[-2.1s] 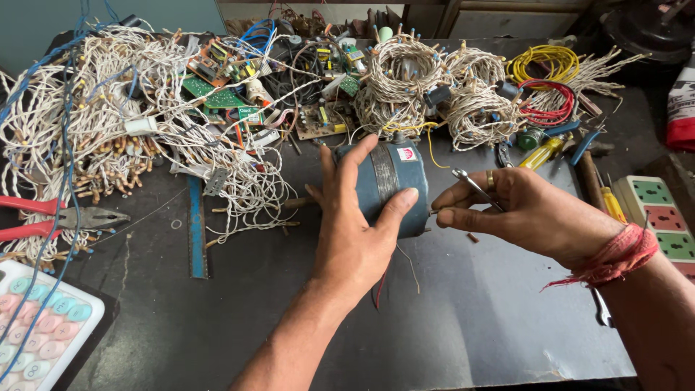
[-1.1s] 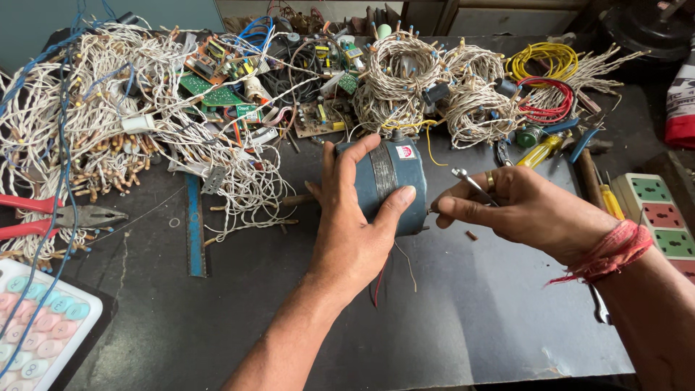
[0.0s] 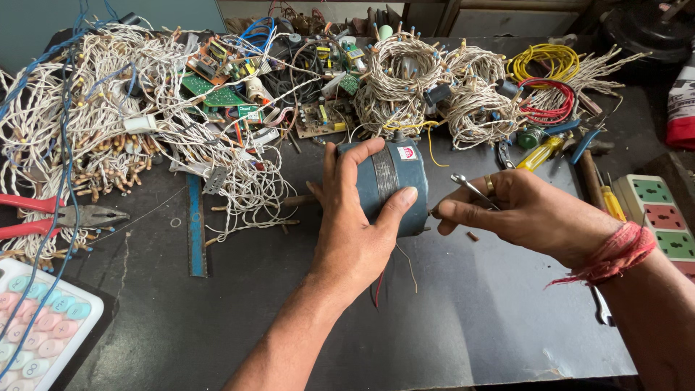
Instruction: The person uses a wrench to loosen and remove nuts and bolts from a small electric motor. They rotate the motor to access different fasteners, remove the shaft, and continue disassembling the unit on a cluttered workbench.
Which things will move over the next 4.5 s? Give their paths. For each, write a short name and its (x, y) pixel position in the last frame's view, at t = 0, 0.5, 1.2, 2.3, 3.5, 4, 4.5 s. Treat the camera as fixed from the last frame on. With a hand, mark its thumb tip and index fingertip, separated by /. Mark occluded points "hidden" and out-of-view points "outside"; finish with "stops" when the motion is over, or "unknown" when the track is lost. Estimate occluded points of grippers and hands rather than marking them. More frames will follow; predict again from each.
small steel wrench: (477, 192) (484, 186) (482, 186) (474, 192) (503, 204) (511, 197) (482, 188)
small metal nut: (434, 212) (439, 212) (439, 210) (436, 207) (470, 229) (486, 219) hidden
right hand: (454, 221)/(451, 225) (444, 220)/(444, 219) (450, 217)/(447, 217) (452, 209)/(450, 222) (469, 228)/(472, 219) (486, 220)/(494, 209) (448, 220)/(448, 211)

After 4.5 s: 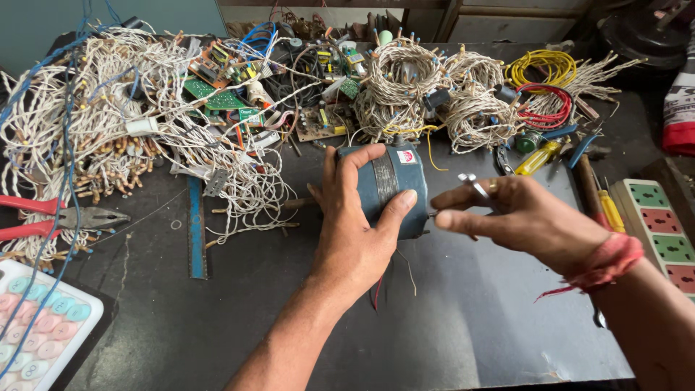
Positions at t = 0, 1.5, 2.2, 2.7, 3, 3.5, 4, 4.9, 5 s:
small steel wrench: (481, 191) (524, 206) (538, 210) (554, 200) (559, 198) (562, 196) (502, 163) (453, 184) (452, 183)
left hand: (412, 198)/(378, 150) (415, 200)/(380, 152) (413, 200)/(379, 152) (415, 200)/(380, 151) (414, 200)/(380, 152) (416, 201)/(382, 150) (413, 196)/(340, 132) (345, 233)/(339, 223) (343, 234)/(340, 222)
right hand: (447, 223)/(447, 214) (503, 229)/(512, 215) (513, 230)/(522, 222) (531, 220)/(537, 212) (534, 217)/(546, 208) (540, 218)/(553, 211) (483, 161)/(468, 181) (416, 186)/(417, 178) (416, 185)/(417, 178)

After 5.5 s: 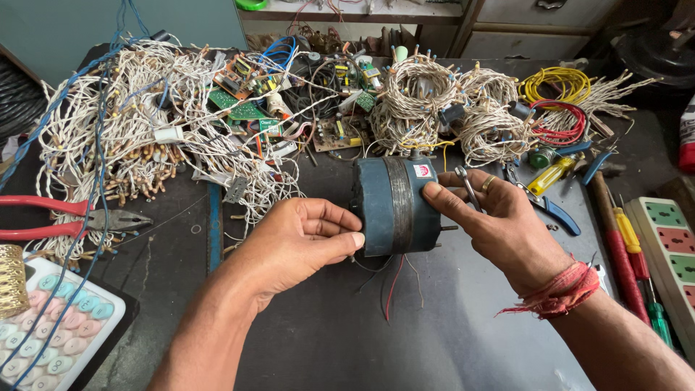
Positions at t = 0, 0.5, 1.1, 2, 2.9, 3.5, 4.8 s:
blue electric motor: (396, 205) (397, 206) (393, 207) (402, 206) (402, 199) (395, 232) (391, 213)
long thin motor bolt: (448, 228) (359, 234) (329, 331) hidden (495, 242) stops
left hand: (358, 243)/(358, 235) (350, 231)/(340, 232) (294, 287)/(285, 290) (551, 292)/(534, 276) (408, 243)/(336, 217) (375, 188)/(340, 225) (386, 227)/(349, 198)
right hand: (433, 194)/(434, 189) (430, 189)/(428, 183) (430, 193)/(431, 193) (438, 196)/(436, 192) (448, 182)/(448, 247) (433, 195)/(453, 250) (469, 177)/(475, 183)

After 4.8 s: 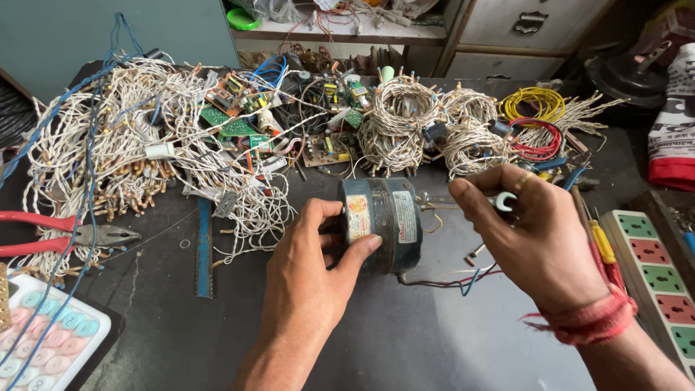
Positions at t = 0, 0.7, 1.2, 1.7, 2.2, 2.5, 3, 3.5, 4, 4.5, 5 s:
small steel wrench: (467, 203) (462, 185) (455, 179) (447, 178) (440, 175) (435, 173) (429, 181) (425, 237) (428, 225) (506, 207) (472, 205)
left hand: (375, 238)/(339, 209) (375, 237)/(338, 211) (375, 238)/(342, 210) (378, 239)/(344, 211) (381, 245)/(343, 212) (380, 241)/(347, 195) (397, 262)/(346, 181) (398, 256)/(343, 178) (402, 257)/(346, 179) stops
right hand: (453, 191)/(459, 196) (465, 153)/(460, 178) (461, 148)/(456, 140) (449, 146)/(448, 136) (434, 145)/(432, 142) (424, 142)/(438, 173) (415, 154)/(430, 182) (429, 275)/(415, 250) (431, 250)/(421, 244) (484, 208)/(475, 196) (465, 204)/(471, 178)

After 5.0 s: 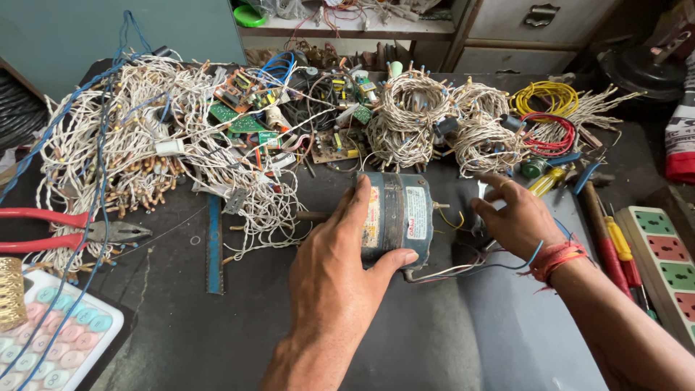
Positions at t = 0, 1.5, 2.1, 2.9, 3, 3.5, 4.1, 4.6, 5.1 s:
left hand: (411, 257)/(358, 180) (409, 259)/(342, 182) stops
right hand: (473, 201)/(479, 175) (444, 199)/(434, 203) (446, 208)/(436, 203) (445, 215)/(437, 208) (449, 201)/(438, 200) (440, 205)/(436, 224) (450, 215)/(440, 208) (455, 212)/(445, 210) (444, 212)/(437, 224)

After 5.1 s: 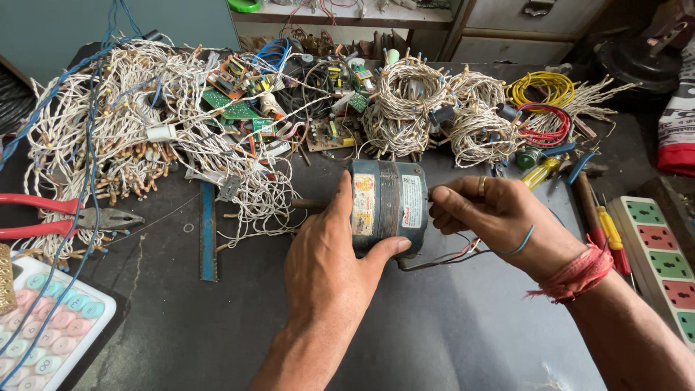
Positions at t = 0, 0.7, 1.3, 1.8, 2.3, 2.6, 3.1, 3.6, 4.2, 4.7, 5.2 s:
right hand: (441, 200)/(434, 213) (440, 208)/(437, 194) (434, 206)/(435, 194) (438, 207)/(443, 195) (436, 210)/(435, 190) (438, 206)/(444, 195) (435, 205)/(432, 187) (438, 207)/(443, 195) (438, 208)/(438, 194) (440, 209)/(443, 195) (441, 204)/(435, 193)

